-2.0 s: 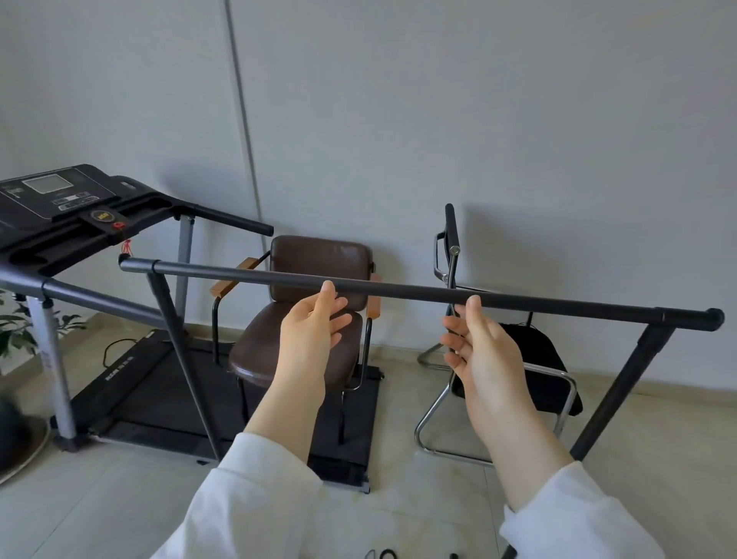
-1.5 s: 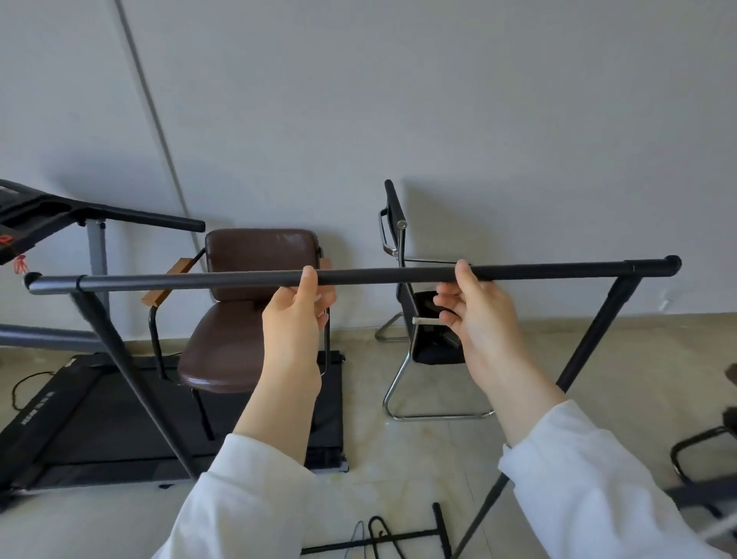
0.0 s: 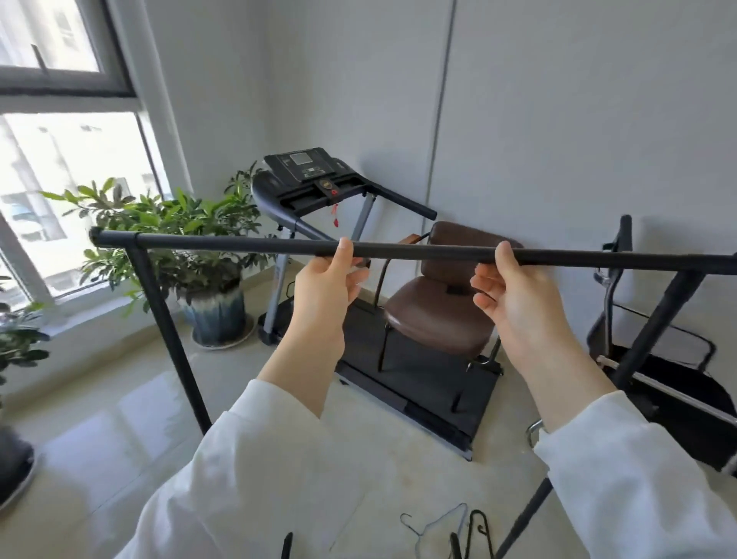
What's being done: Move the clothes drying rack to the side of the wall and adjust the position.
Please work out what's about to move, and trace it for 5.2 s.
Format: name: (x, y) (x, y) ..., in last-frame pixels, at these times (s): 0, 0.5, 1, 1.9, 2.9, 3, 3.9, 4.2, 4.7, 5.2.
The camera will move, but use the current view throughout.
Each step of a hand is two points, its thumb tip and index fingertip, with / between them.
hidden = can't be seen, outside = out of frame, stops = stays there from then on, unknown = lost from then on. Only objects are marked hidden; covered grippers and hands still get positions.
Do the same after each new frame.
black clothes drying rack: (417, 251) (148, 270) outside hidden hidden hidden hidden hidden hidden hidden
left hand: (348, 237)/(362, 250) (43, 263)/(63, 278) outside unknown
right hand: (500, 241)/(486, 256) (254, 247)/(250, 260) outside unknown

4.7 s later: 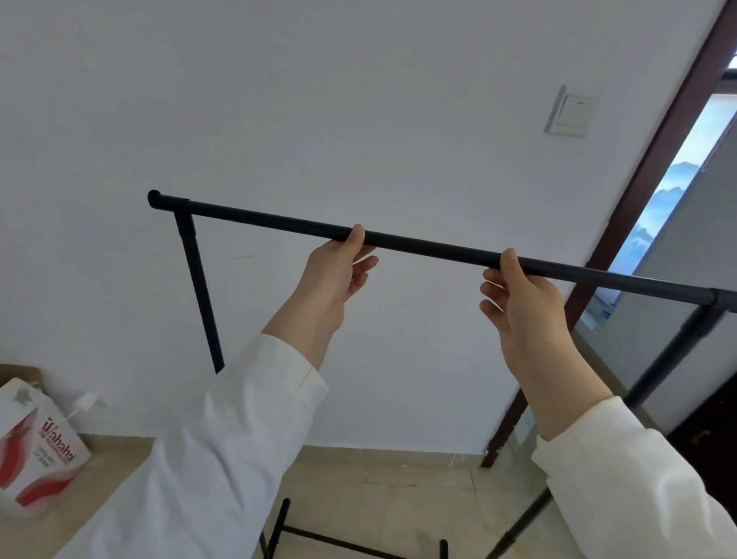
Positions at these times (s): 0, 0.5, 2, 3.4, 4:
black clothes drying rack: (428, 249) (384, 221) (352, 217) (410, 227) (404, 207)
left hand: (361, 226)/(371, 236) (331, 203)/(341, 213) (320, 208)/(330, 216) (542, 258)/(537, 257) (523, 213)/(513, 216)
right hand: (509, 250)/(492, 262) (447, 221)/(433, 231) (414, 227)/(402, 233) (512, 348)/(515, 345) (500, 296)/(501, 293)

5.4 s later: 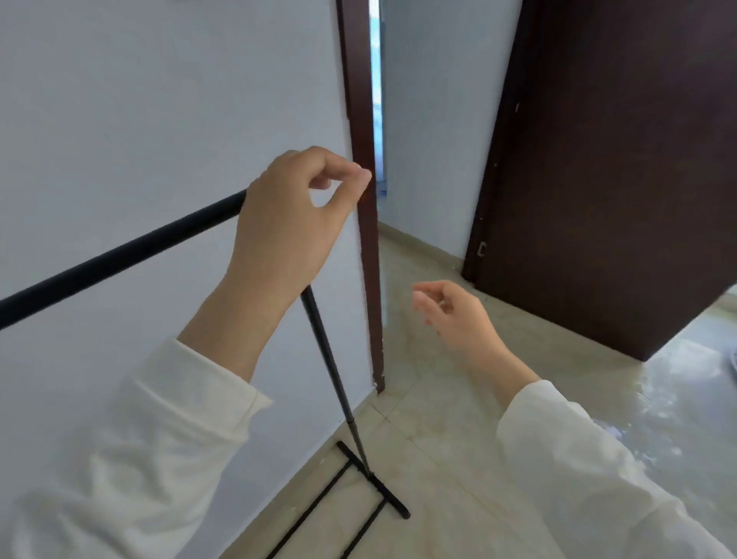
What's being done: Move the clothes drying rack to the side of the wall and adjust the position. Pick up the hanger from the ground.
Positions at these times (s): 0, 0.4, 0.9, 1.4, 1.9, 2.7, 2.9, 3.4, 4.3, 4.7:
left hand: (364, 164)/(360, 168) outside unknown
right hand: (412, 290)/(409, 285) outside unknown

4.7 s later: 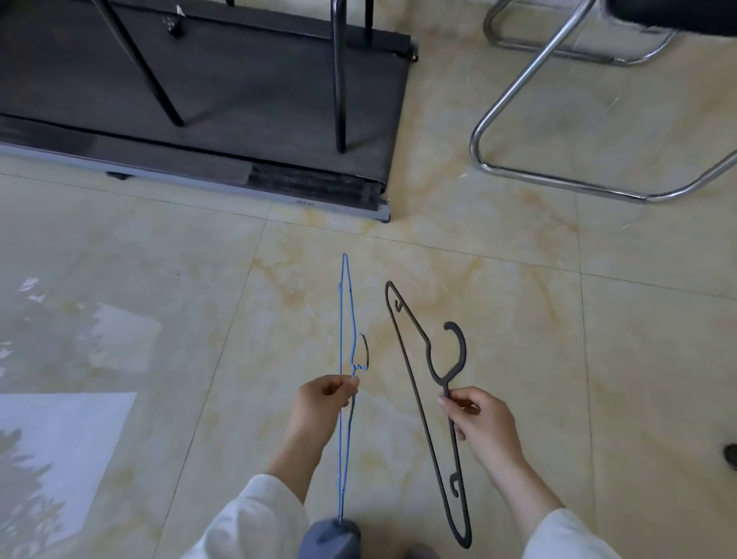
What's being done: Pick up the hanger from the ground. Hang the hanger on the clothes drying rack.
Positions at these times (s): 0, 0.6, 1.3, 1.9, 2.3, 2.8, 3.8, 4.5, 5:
blue wire hanger: (348, 375) outside hidden hidden hidden hidden hidden hidden hidden
black plastic hanger: (432, 392) outside hidden hidden hidden hidden hidden hidden hidden

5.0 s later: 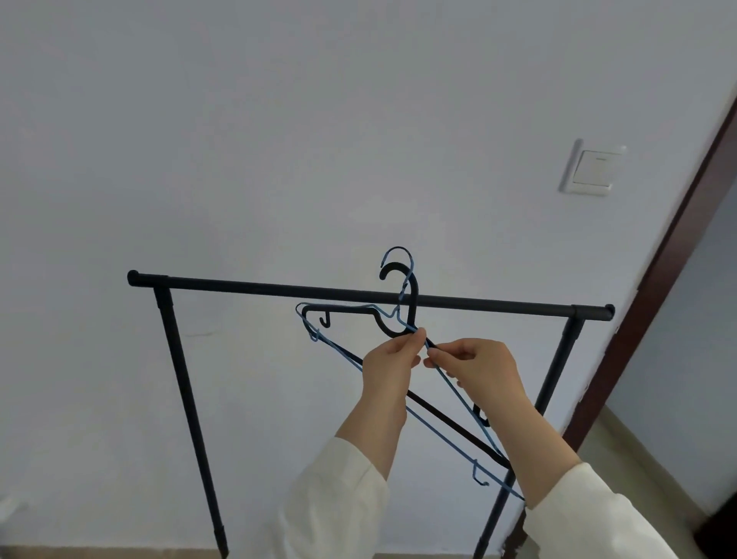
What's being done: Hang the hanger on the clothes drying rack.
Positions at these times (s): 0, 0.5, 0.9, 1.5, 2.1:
blue wire hanger: (397, 357) (384, 369) (384, 379) (386, 389) (372, 400)
black plastic hanger: (405, 348) (395, 358) (407, 360) stops
left hand: (425, 329)/(423, 334) (407, 341)/(406, 349) (399, 346)/(406, 356) (399, 359)/(407, 369) (382, 365)/(371, 360)
right hand: (431, 347)/(428, 350) (417, 358)/(412, 365) (433, 356)/(430, 363) (438, 372)/(436, 372) (434, 364)/(452, 350)

